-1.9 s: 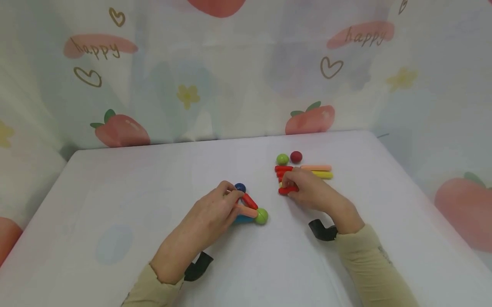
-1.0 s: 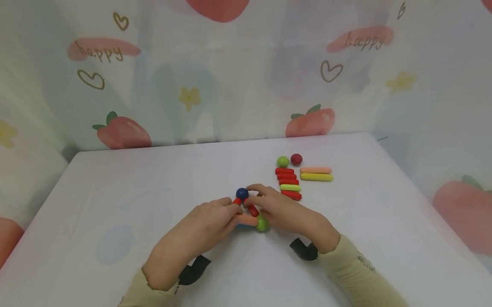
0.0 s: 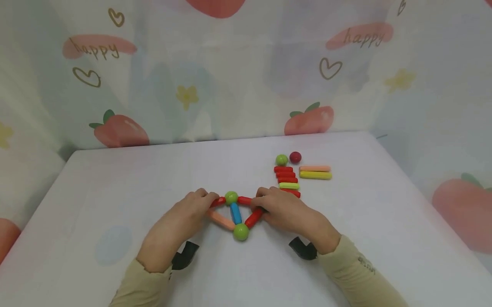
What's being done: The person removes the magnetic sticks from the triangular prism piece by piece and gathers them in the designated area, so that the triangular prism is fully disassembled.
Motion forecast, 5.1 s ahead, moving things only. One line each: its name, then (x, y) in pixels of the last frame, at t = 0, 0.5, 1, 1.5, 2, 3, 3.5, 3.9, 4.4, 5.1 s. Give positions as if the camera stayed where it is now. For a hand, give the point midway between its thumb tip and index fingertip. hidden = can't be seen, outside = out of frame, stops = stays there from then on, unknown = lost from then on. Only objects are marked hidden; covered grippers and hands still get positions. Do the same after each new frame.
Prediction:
dark blue ball: (253, 206) (259, 212) (259, 212) (259, 213) (266, 203) (281, 168) (290, 150) (292, 147) (288, 144) (286, 147)
short red stick: (219, 201) (212, 191) stops
short blue stick: (236, 214) (231, 202) stops
long peach stick: (221, 220) (205, 198) stops
left hand: (221, 208) (255, 207) (255, 207) unknown
right hand: (264, 216) (259, 218) (260, 218) (263, 217) (269, 209) (284, 172) (294, 154) (294, 150) (292, 146) (289, 144)

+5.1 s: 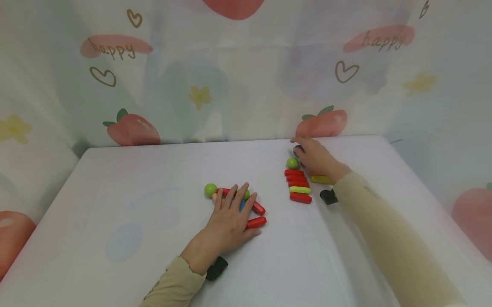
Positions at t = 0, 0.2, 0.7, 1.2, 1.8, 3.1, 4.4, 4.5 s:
short red stick: (258, 208) (258, 208) (258, 208) (258, 208) (259, 208) (269, 204) (301, 196) (301, 198)
right hand: (301, 148) (300, 145) (290, 169) (275, 195) (264, 210) (274, 205) (305, 198) (305, 200)

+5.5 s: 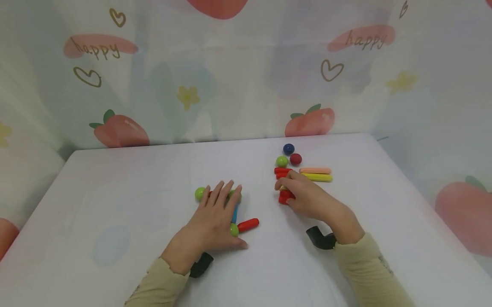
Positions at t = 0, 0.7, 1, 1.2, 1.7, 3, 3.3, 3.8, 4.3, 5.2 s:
short red stick: (248, 225) (251, 221) (251, 221) (251, 222) (250, 222) (269, 204) (273, 201) (282, 198) (286, 202) (285, 202)
right hand: (289, 198) (258, 221) (255, 226) (253, 227) (253, 228) (272, 208) (278, 205) (288, 201) (290, 205) (286, 204)

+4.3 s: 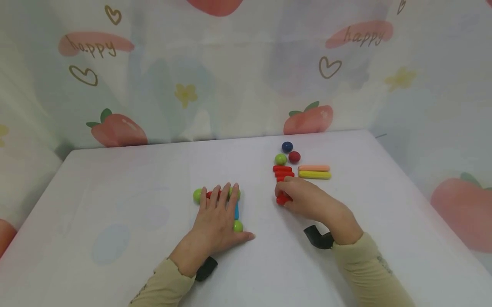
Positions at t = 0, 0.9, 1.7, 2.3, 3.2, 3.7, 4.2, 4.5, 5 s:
green ball: (237, 227) (235, 227) (258, 219) (260, 218) (260, 218) (263, 218) (266, 205) (269, 194) (282, 165)
short blue stick: (236, 211) (235, 212) (244, 206) (245, 208) stops
right hand: (289, 203) (285, 202) (263, 217) (264, 220) (262, 223) (266, 225) (270, 211) (273, 200) (286, 173)

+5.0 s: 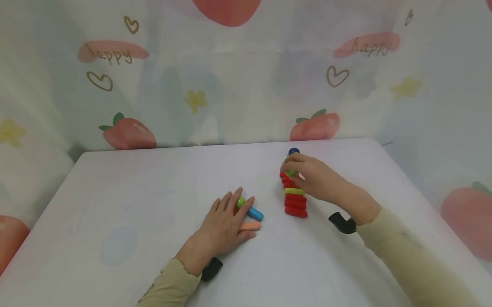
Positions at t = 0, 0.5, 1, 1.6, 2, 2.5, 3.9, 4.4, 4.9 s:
green ball: (291, 171) (308, 157) (315, 153) stops
right hand: (294, 178) (312, 163) (319, 157) (317, 159) (322, 157) (314, 161) (266, 206) (261, 218) (260, 219)

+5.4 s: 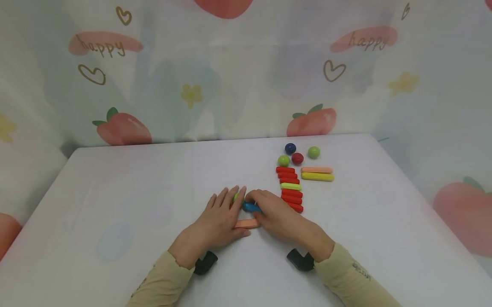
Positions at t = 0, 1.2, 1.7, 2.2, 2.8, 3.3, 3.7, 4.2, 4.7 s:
short blue stick: (251, 207) (280, 201) (292, 205) (289, 210) (291, 212) (293, 211) (298, 211) stops
right hand: (257, 209) (282, 203) (295, 206) (291, 209) (294, 212) (296, 211) (292, 207) (261, 222) (260, 224)

